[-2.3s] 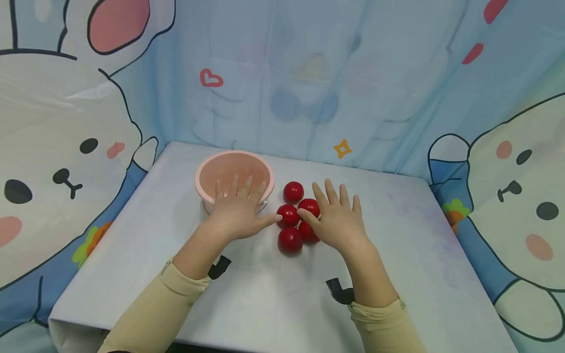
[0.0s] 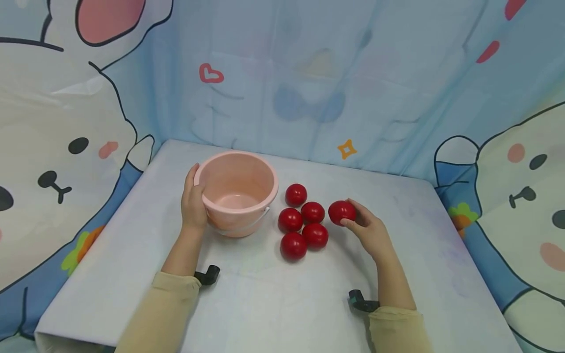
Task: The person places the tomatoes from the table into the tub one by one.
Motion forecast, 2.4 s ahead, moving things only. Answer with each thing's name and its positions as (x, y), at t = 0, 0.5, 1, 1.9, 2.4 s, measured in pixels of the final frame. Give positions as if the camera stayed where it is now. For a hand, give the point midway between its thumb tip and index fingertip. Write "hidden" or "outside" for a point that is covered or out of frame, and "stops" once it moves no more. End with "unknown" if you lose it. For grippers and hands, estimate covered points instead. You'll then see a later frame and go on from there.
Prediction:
red tomato: (342, 213) (339, 192) (335, 179) (272, 149) (237, 149)
right hand: (358, 207) (355, 188) (351, 174) (287, 144) (255, 144)

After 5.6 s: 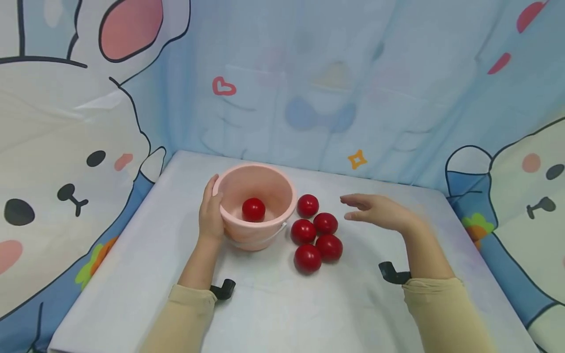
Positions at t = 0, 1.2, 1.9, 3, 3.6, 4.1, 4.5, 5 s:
red tomato: (328, 248) (328, 248) (329, 248) (339, 231) (337, 205) (330, 184) (317, 168) (289, 159)

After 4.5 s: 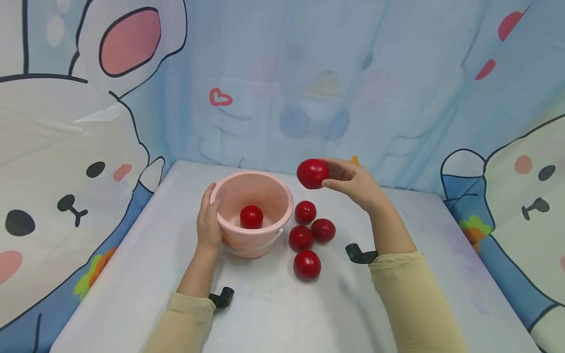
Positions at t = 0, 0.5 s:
red tomato: (313, 174) (284, 165)
right hand: (334, 172) (309, 163)

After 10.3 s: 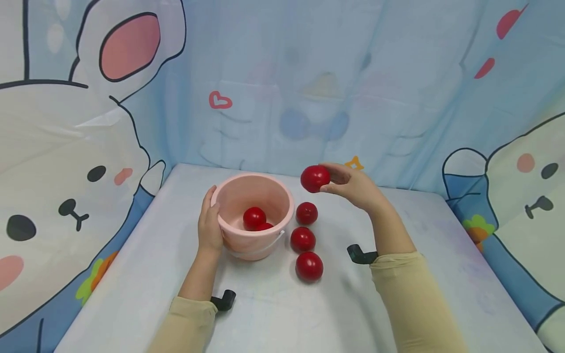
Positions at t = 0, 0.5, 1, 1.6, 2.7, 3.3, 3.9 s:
red tomato: (315, 178) (285, 177) (260, 176) (245, 185) (243, 205) (245, 228) (245, 228)
right hand: (334, 176) (305, 174) (279, 172) (262, 181) (259, 200) (259, 196) (268, 177)

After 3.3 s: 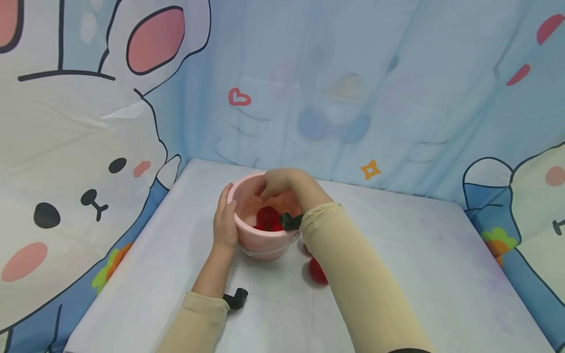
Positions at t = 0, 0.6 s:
right hand: (275, 196) (286, 178)

